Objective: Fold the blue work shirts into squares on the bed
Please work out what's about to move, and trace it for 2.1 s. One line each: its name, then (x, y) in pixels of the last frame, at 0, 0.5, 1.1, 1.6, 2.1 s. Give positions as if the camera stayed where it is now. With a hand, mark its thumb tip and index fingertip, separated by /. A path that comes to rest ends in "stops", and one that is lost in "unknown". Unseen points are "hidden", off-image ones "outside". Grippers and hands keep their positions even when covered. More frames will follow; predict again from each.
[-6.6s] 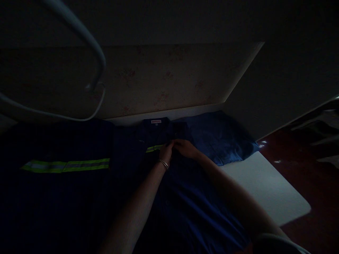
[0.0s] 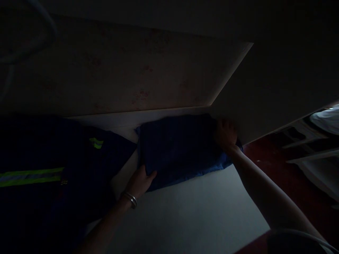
blue work shirt with wide reflective stripe: (34, 199) (34, 199) (34, 199) (34, 199) outside
left hand: (153, 170)/(151, 163) (169, 155)/(166, 145) (173, 178)/(169, 161) (82, 231)/(92, 210) outside
right hand: (214, 131)/(217, 119) (203, 132)/(207, 128) (215, 149)/(218, 144) (178, 153)/(180, 147) (61, 143)/(81, 137)

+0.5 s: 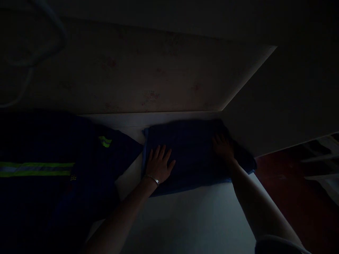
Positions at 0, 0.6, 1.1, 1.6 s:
blue work shirt with wide reflective stripe: (37, 194) (37, 194) (37, 194) outside
left hand: (176, 159)/(172, 148) (178, 183)/(175, 164) (87, 229)/(98, 208) outside
right hand: (212, 137)/(216, 133) (224, 156)/(228, 150) (186, 157)/(188, 151) (73, 139)/(91, 134)

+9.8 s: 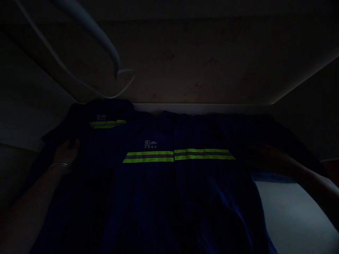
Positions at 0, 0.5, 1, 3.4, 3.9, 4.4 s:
blue work shirt with wide reflective stripe: (180, 194) (179, 190) (177, 185) (181, 190) (187, 189) (188, 187)

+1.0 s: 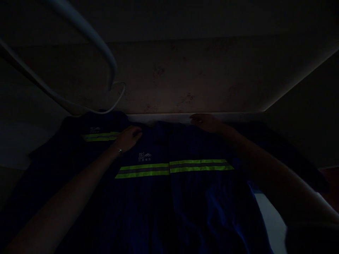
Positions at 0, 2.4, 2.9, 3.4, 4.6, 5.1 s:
blue work shirt with wide reflective stripe: (174, 201) (176, 208) (183, 208) (183, 205) (176, 196) (176, 206)
left hand: (140, 134)/(141, 131) (208, 180)/(212, 165) (231, 150)/(232, 144) (222, 137)/(221, 137) (264, 213)/(271, 211) (225, 164)/(220, 152)

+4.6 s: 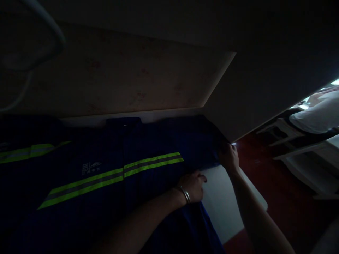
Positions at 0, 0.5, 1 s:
blue work shirt with wide reflective stripe: (127, 201) (127, 211) (127, 211)
left hand: (201, 186)/(206, 183) (175, 154)/(173, 145) (129, 162)/(131, 151)
right hand: (216, 147)/(218, 143) (179, 143)/(177, 136) (196, 141)/(195, 134)

